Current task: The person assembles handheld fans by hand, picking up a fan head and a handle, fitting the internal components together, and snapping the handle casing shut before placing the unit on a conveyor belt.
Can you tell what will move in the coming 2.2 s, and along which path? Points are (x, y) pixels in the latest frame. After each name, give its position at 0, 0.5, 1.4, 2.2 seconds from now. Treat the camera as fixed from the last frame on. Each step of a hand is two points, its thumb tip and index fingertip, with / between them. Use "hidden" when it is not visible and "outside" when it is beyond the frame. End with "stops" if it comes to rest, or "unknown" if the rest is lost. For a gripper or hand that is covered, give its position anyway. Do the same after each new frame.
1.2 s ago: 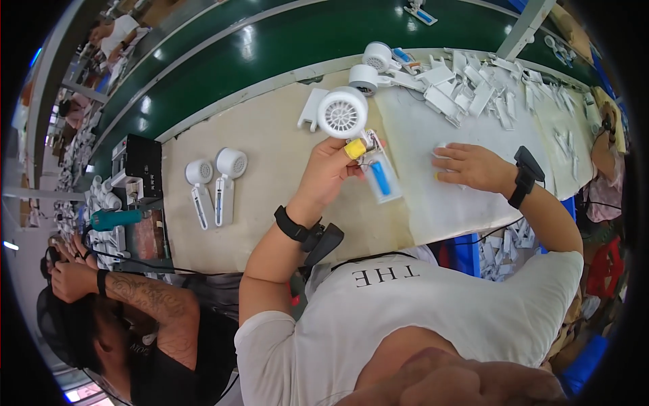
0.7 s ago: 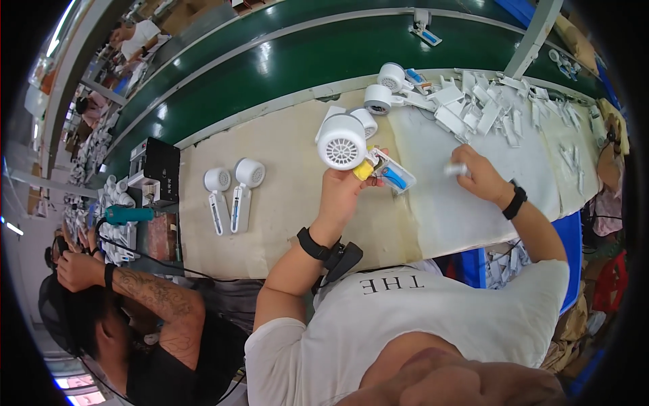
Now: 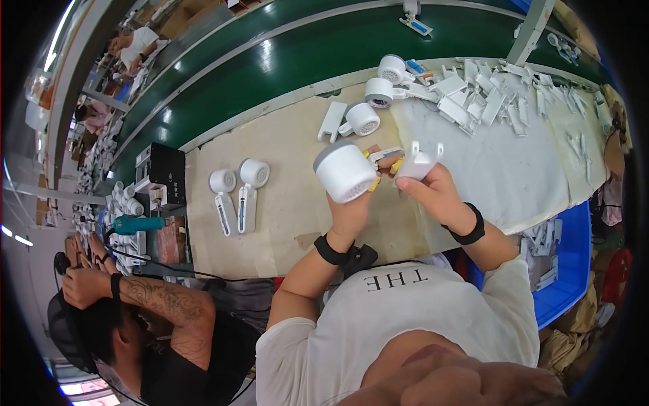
white handheld fan with open handle and blue battery: (355, 168) (350, 166) (347, 163) (317, 171)
white plastic handle cover: (419, 163) (391, 207) (387, 176) (369, 183)
left hand: (376, 173)/(369, 152) (373, 175)/(363, 150) (363, 170)/(358, 144) (345, 175)/(336, 153)
right hand: (397, 198)/(394, 180) (391, 200)/(392, 185) (393, 182)/(389, 163) (387, 192)/(391, 186)

